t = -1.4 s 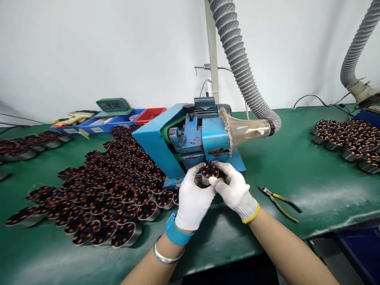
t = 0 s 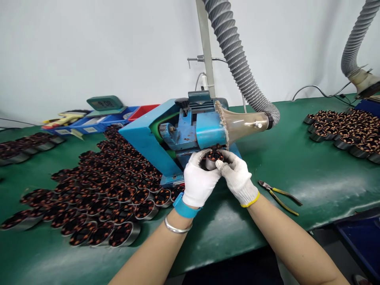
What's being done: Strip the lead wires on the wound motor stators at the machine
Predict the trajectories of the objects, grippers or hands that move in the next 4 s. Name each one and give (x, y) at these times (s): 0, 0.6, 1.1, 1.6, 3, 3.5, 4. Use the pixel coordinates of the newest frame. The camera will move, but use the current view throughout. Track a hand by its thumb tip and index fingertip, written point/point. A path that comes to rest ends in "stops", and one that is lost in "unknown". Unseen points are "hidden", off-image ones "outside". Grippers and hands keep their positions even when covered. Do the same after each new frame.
copper-wound motor stator: (214, 158) (213, 173) (210, 165) (214, 159) hidden hidden hidden
copper-wound motor stator: (23, 219) (23, 219) (23, 219) (23, 219) hidden outside (198, 182)
left hand: (221, 164)/(213, 151) (226, 174)/(215, 162) (221, 168)/(209, 157) (226, 162)/(213, 153) (46, 227)/outside outside (206, 190)/(194, 173)
right hand: (215, 161)/(215, 152) (225, 159)/(224, 162) (214, 166)/(211, 156) (218, 158)/(213, 152) (204, 199)/(203, 187) (196, 206)/(194, 196) (201, 190)/(203, 171)

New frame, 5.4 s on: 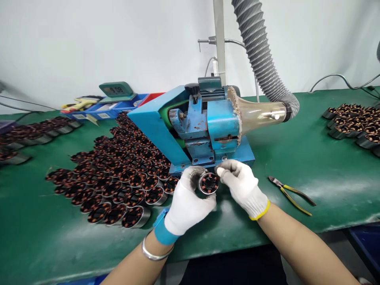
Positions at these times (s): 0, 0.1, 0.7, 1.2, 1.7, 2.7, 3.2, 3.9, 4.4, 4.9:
copper-wound motor stator: (208, 184) (212, 186) (225, 152) (229, 150) (216, 164) (220, 169) (222, 165) (226, 150) (226, 150) (229, 169)
left hand: (211, 189)/(206, 173) (214, 191)/(209, 175) (232, 160)/(223, 146) (231, 158)/(225, 146) (230, 168)/(213, 154) (228, 173)/(222, 156) (229, 172)/(217, 151) (234, 154)/(225, 145) (235, 153)/(224, 145) (237, 174)/(227, 161)
right hand: (217, 170)/(217, 172) (235, 154)/(235, 156) (218, 157)/(222, 146) (223, 156)/(226, 145) (218, 175)/(219, 154) (250, 141)/(246, 154) (231, 155)/(234, 151) (226, 150)/(224, 144) (231, 150)/(227, 143) (234, 156)/(230, 159)

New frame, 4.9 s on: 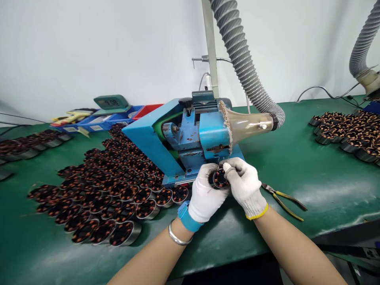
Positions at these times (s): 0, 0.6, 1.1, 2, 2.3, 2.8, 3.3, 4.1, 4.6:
copper-wound motor stator: (219, 178) (215, 165) (214, 157) (218, 159) (218, 157) (185, 198) outside hidden hidden
copper-wound motor stator: (125, 234) (125, 234) (125, 234) (125, 234) (125, 234) (125, 234) (125, 234) (127, 234) (174, 224)
left hand: (229, 182)/(219, 170) (225, 173)/(214, 158) (223, 163)/(210, 156) (226, 163)/(215, 155) (227, 163)/(216, 155) (180, 203)/(185, 188) (36, 263)/(15, 264) (131, 237)/(122, 231) (180, 233)/(178, 234)
right hand: (225, 165)/(221, 168) (215, 170)/(215, 159) (218, 158)/(213, 154) (222, 161)/(219, 154) (223, 160)/(219, 154) (197, 217)/(195, 192) (192, 228)/(186, 212) (196, 212)/(192, 202) (191, 224)/(179, 203)

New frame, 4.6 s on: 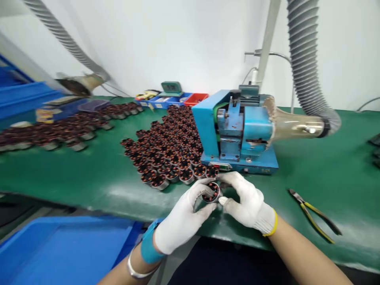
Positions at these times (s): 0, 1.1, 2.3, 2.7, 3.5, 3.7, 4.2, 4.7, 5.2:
copper-wound motor stator: (211, 192) (247, 166) (257, 152) (245, 164) (244, 163) (240, 162) (238, 163) (244, 160) (252, 153)
left hand: (214, 201)/(213, 201) (249, 171)/(241, 147) (254, 158)/(254, 144) (252, 169)/(242, 153) (249, 175)/(247, 156) (245, 171)/(242, 154) (240, 169)/(239, 154) (249, 170)/(243, 149) (257, 159)/(252, 146)
right hand: (223, 198)/(217, 177) (240, 172)/(247, 155) (254, 152)/(257, 145) (240, 182)/(252, 152) (265, 157)/(259, 157) (271, 152)/(271, 149) (260, 162)/(259, 158) (247, 167)/(252, 155) (251, 154)/(254, 145)

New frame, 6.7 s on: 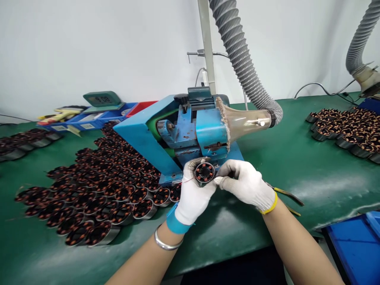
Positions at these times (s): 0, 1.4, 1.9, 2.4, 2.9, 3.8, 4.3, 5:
copper-wound motor stator: (204, 173) (203, 173) (212, 178) (210, 169) (213, 159) (215, 206) (220, 215) (220, 215)
yellow-handled cutting pliers: (284, 197) (284, 197) (284, 197) (284, 197) (284, 197) (284, 197) (270, 201) (246, 198)
left hand: (217, 178)/(204, 162) (212, 175)/(198, 162) (220, 178)/(211, 167) (217, 171)/(203, 161) (216, 162)/(206, 150) (223, 215)/(218, 191) (215, 212)/(210, 180) (217, 202)/(216, 183)
right hand: (215, 179)/(220, 180) (220, 165)/(220, 162) (221, 165)/(221, 168) (201, 184)/(208, 160) (207, 163)/(208, 151) (264, 214)/(275, 179) (283, 212)/(288, 202) (266, 199)/(255, 184)

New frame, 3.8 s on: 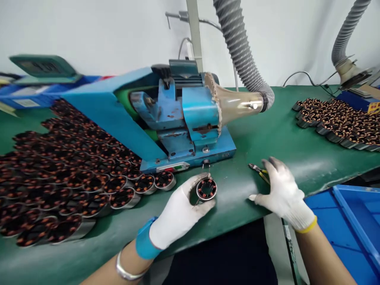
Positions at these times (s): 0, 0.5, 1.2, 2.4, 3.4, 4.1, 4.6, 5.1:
copper-wound motor stator: (206, 189) (211, 198) (211, 198) (211, 198) (200, 202) (196, 211) (210, 188) (209, 153)
yellow-handled cutting pliers: (261, 173) (262, 179) (243, 178) (217, 177) (258, 178) stops
left hand: (214, 197)/(208, 176) (206, 195)/(199, 165) (208, 185)/(206, 168) (206, 182)/(206, 167) (189, 212)/(206, 186) (177, 224)/(203, 193) (223, 196)/(217, 181) (212, 151)/(211, 142)
right hand: (253, 194)/(263, 163) (270, 191)/(274, 182) (255, 180)/(244, 168) (223, 177)/(218, 171) (237, 200)/(240, 181) (237, 200)/(239, 183) (217, 197)/(216, 177) (207, 158)/(211, 141)

